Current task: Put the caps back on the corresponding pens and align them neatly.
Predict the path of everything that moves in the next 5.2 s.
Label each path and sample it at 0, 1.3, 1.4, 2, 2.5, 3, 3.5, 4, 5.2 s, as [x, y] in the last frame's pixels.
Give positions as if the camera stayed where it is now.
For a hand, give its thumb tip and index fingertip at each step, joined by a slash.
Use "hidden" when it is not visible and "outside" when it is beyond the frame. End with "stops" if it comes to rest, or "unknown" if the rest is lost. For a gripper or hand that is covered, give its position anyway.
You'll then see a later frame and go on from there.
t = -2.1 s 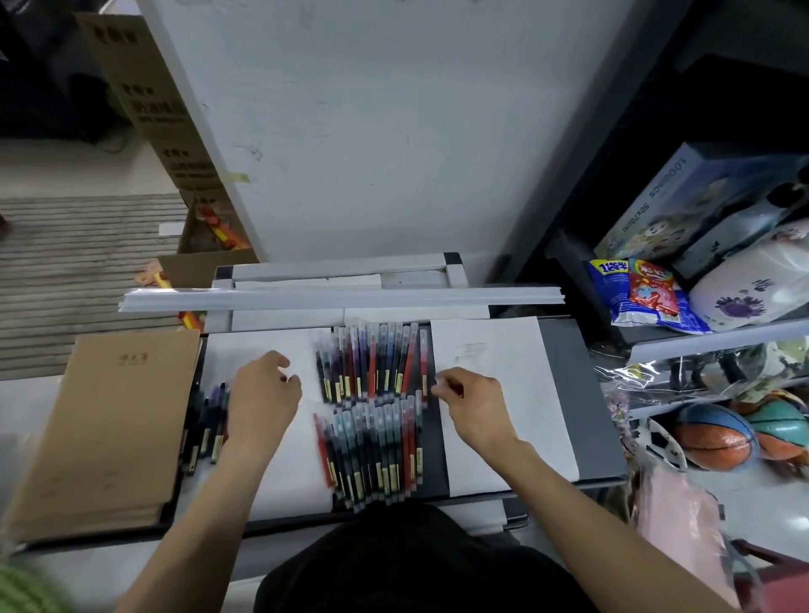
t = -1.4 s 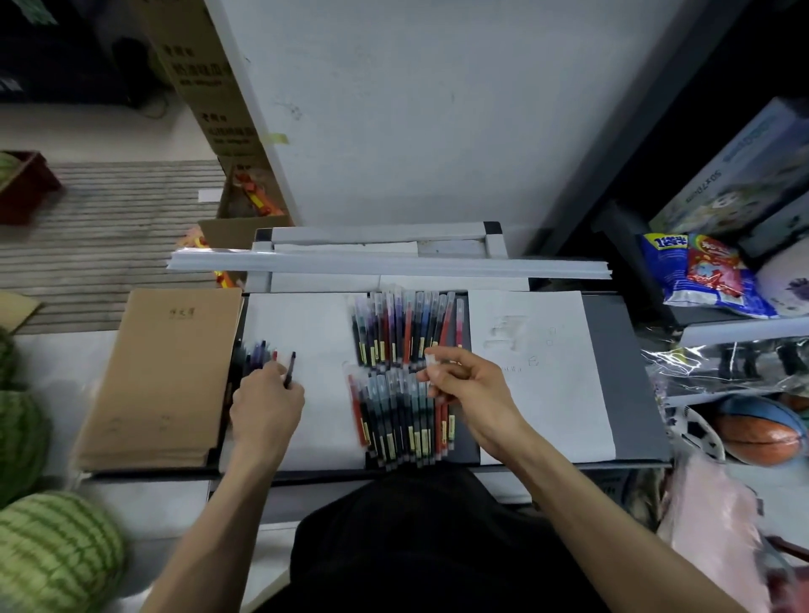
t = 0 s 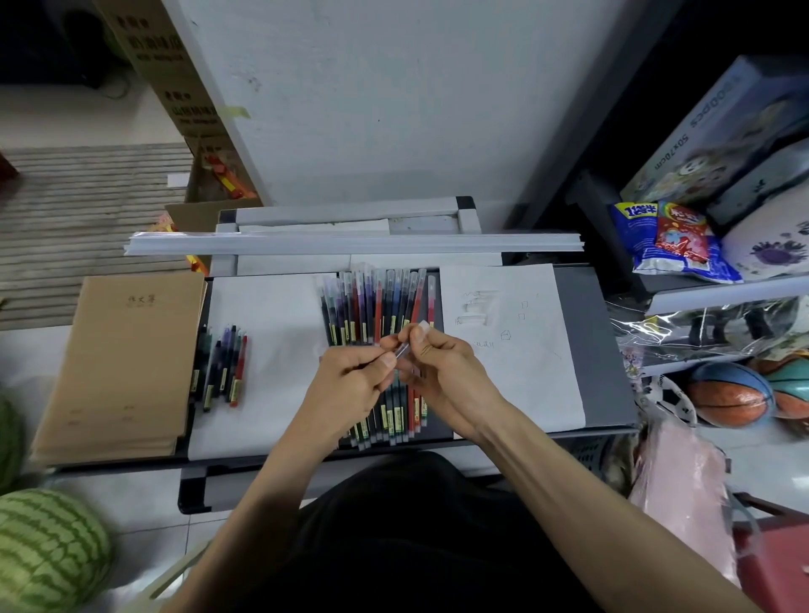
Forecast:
black gel pen: [377, 360] [325, 314] stops
red gel pen: [239, 370] [239, 370] [240, 367] [248, 350] [366, 369] [383, 374] [362, 318] [351, 312] [348, 315]
green gel pen: [233, 364] [233, 364] [233, 364] [233, 364] [233, 364] [233, 364] [233, 364] [233, 364] [246, 352]
clear pen cap: [410, 343] [323, 292] stops
clear pen cap: hidden [432, 354] [428, 349] [421, 346] [416, 342] [405, 355] [375, 299] [347, 283] [347, 282]
clear pen cap: hidden hidden hidden hidden hidden hidden hidden [467, 321] [425, 346]
left hand: [386, 358]/[400, 378] [324, 308]/[325, 319] [300, 321]/[306, 322] [243, 360]/[249, 369] [375, 362]/[387, 365] [387, 360]/[402, 384] [364, 321]/[370, 340] [351, 299]/[347, 313] [244, 371]/[241, 390]
right hand: [408, 328]/[395, 340] [433, 360]/[428, 361] [433, 357]/[422, 354] [423, 351]/[408, 351] [427, 333]/[403, 334] [414, 338]/[394, 347] [458, 337]/[450, 321] [479, 339]/[468, 321] [424, 361]/[414, 360]

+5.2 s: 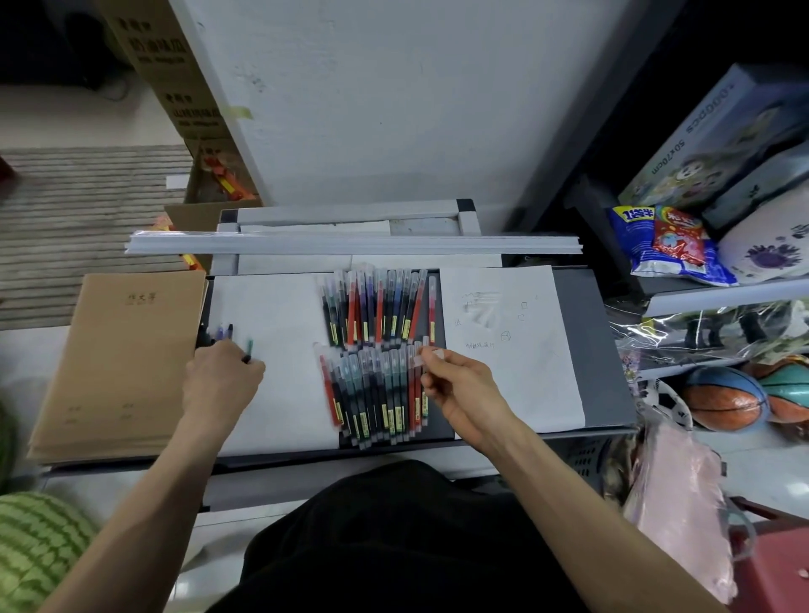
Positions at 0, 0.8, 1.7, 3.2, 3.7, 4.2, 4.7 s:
green gel pen: [248, 350] [390, 370] [391, 392] [320, 316] stops
black gel pen: [220, 359] [220, 359] [220, 359] hidden [243, 351] [346, 374] [370, 375]
clear pen cap: [426, 345] [413, 355] [411, 373] [316, 285] stops
clear pen cap: hidden hidden hidden [464, 347] [431, 347] [426, 337] [396, 353]
left hand: [245, 369]/[242, 388] [377, 371]/[390, 395] [392, 387]/[412, 390] [248, 344]/[248, 331] [237, 379]/[243, 384] [358, 371]/[367, 390] [374, 372]/[383, 402]
right hand: [426, 359]/[416, 359] [427, 339]/[402, 344] [418, 358]/[403, 368] [464, 350]/[461, 339] [426, 358]/[426, 361] [429, 330]/[407, 331] [404, 338]/[384, 345]

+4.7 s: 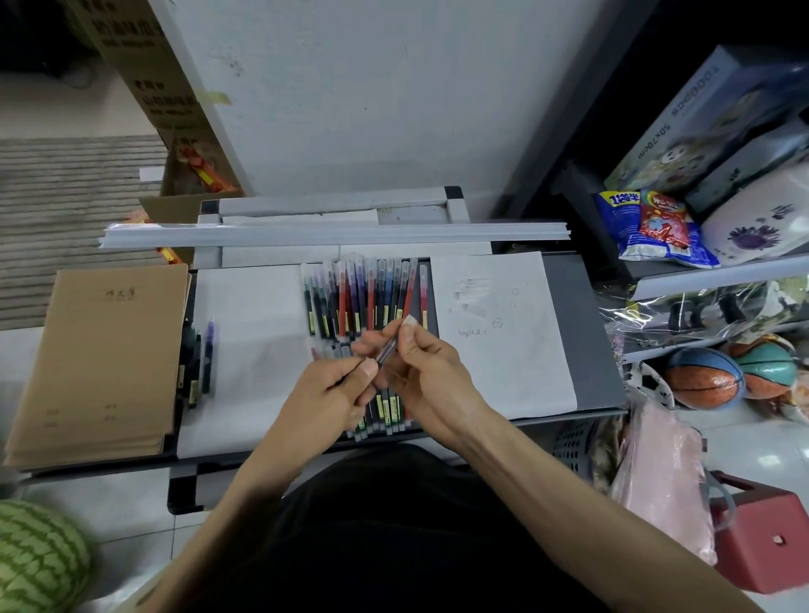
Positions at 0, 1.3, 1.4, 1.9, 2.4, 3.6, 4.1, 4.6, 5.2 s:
black gel pen: [367, 365] [313, 381] stops
purple gel pen: [207, 358] [207, 358] [207, 358] [217, 348] [291, 365] [580, 273] [514, 253] [474, 217] [447, 232]
clear pen cap: [392, 343] [305, 350] [305, 352] [305, 357] [305, 357] hidden hidden hidden hidden
clear pen cap: hidden [477, 331] [467, 338] [424, 344] [415, 350] [408, 348] [406, 299] [380, 261] [372, 263]
left hand: [370, 362]/[379, 392] [319, 380]/[313, 382] [319, 383]/[316, 389] [213, 351]/[209, 366] [284, 356]/[289, 361] [389, 359]/[409, 385] [392, 321]/[405, 326] [382, 290]/[381, 300] [379, 290]/[370, 297]
right hand: [399, 327]/[379, 334] [478, 344]/[475, 329] [469, 345]/[466, 335] [426, 348]/[423, 346] [420, 343]/[411, 343] [409, 343]/[410, 342] [452, 314]/[444, 305] [495, 312]/[475, 287] [487, 314]/[477, 302]

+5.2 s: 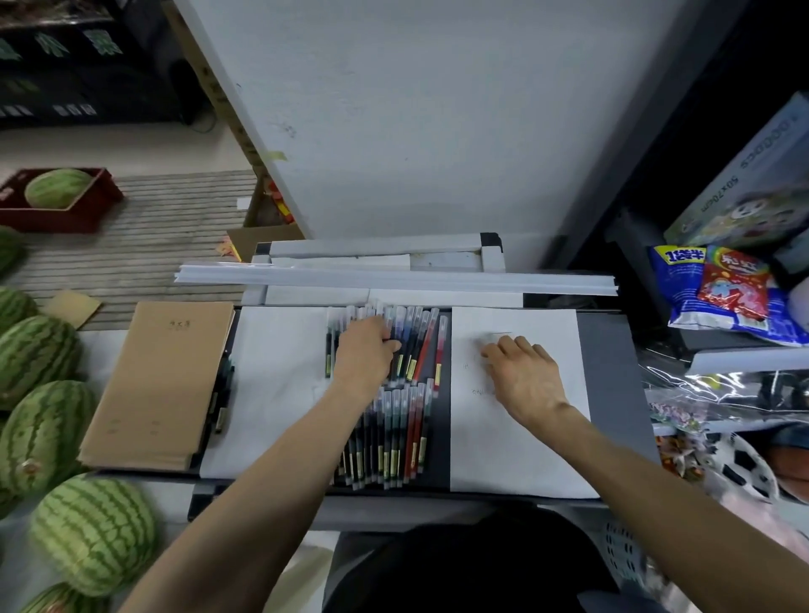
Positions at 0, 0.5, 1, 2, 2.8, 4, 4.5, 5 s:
black gel pen: [224, 401] [235, 397] [246, 393] [419, 413] [418, 430] [364, 440] stops
green gel pen: hidden hidden hidden [220, 395] [220, 395] [228, 371] [249, 383] [383, 406]
clear pen cap: [485, 346] [447, 379] [439, 372] [441, 388] [427, 406] [370, 398] stops
clear pen cap: hidden hidden hidden hidden hidden [463, 381] [456, 381] [444, 378]
left hand: [393, 340]/[383, 346] [245, 403]/[235, 391] [251, 409]/[246, 406] [429, 412]/[430, 442] [420, 430]/[441, 440] [244, 404]/[236, 398] [247, 396]/[248, 408] [394, 401]/[406, 423]
right hand: [505, 374]/[496, 359] [449, 381]/[447, 383] [442, 377]/[430, 358] [452, 373]/[437, 368] [431, 397]/[419, 396] [461, 381]/[453, 379] [454, 385]/[451, 374] [448, 380]/[436, 375]

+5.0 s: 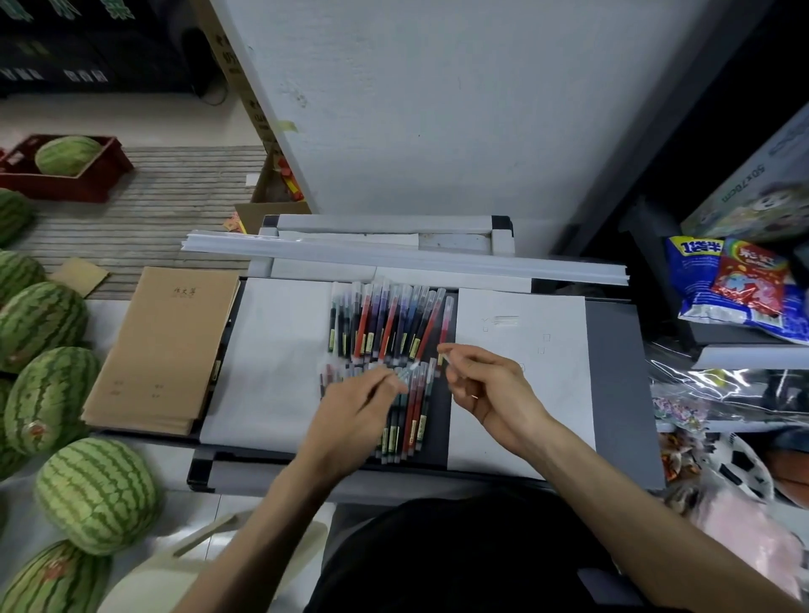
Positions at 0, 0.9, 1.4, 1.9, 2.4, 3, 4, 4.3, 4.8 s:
green gel pen: [383, 379] [405, 414] [300, 393] [315, 419] stops
black gel pen: [220, 356] [220, 356] [220, 356] [220, 356] [223, 343] [252, 350] [419, 391] [419, 392] [326, 324]
clear pen cap: [446, 358] [431, 382] [306, 371] [314, 371] [314, 371] [314, 371] hidden hidden hidden
clear pen cap: [506, 320] [506, 320] [499, 315] [495, 341] [459, 373] [449, 375] [442, 378] [442, 379] [334, 299]
left hand: [395, 376]/[405, 399] [405, 397]/[422, 422] [304, 384]/[302, 387] [289, 382]/[287, 379] [255, 378]/[230, 358] [238, 366]/[240, 364] [417, 392]/[428, 396] [421, 386]/[437, 404] [327, 320]/[330, 323]
right hand: [450, 358]/[438, 354] [416, 388]/[416, 396] [519, 345]/[505, 309] [502, 346]/[497, 337] [459, 371]/[458, 368] [450, 372]/[449, 368] [455, 356]/[438, 366] [454, 357]/[438, 366] [443, 374]/[429, 367]

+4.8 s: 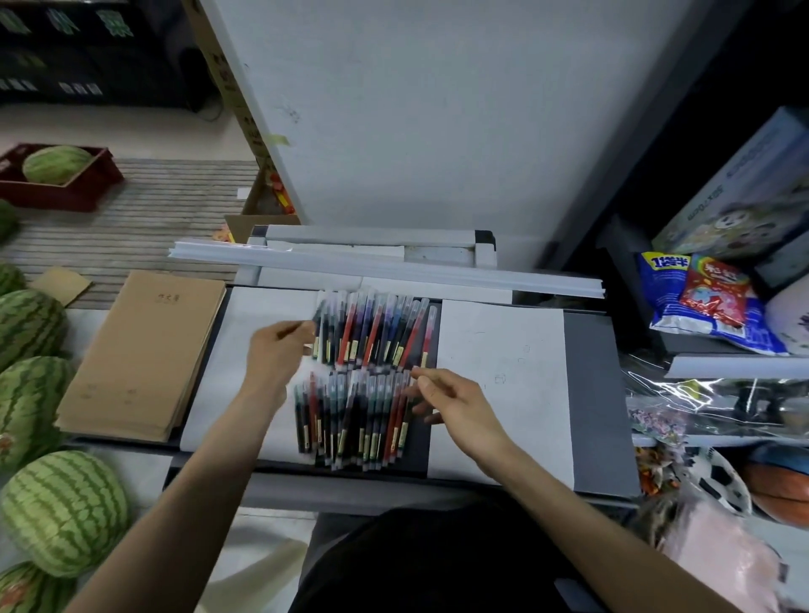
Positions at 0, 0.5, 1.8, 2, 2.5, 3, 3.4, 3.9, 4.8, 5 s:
bunch of mostly dark capped pens: hidden hidden [313, 415] [313, 415] [312, 406] [316, 401] [308, 396] [303, 391] [297, 373] [301, 371]
bunch of red and dark capped pens: hidden hidden [399, 415] [399, 415] [398, 409] [397, 401] [396, 393] [407, 386] [410, 377] [407, 369]
left hand: [312, 325]/[316, 328] [303, 332]/[297, 338] [301, 375]/[298, 361] [295, 401]/[290, 378] [325, 417]/[286, 409] [334, 423]/[290, 402] [324, 426]/[292, 411] [302, 421]/[291, 417] [312, 377]/[305, 397] [320, 369]/[305, 399]
right hand: [425, 378]/[411, 372] [418, 390]/[428, 358] [422, 385]/[423, 357] [426, 411]/[426, 379] [390, 429]/[426, 416] [373, 434]/[414, 409] [387, 426]/[411, 414] [405, 422]/[415, 412] [387, 378]/[398, 413] [385, 366]/[399, 404]

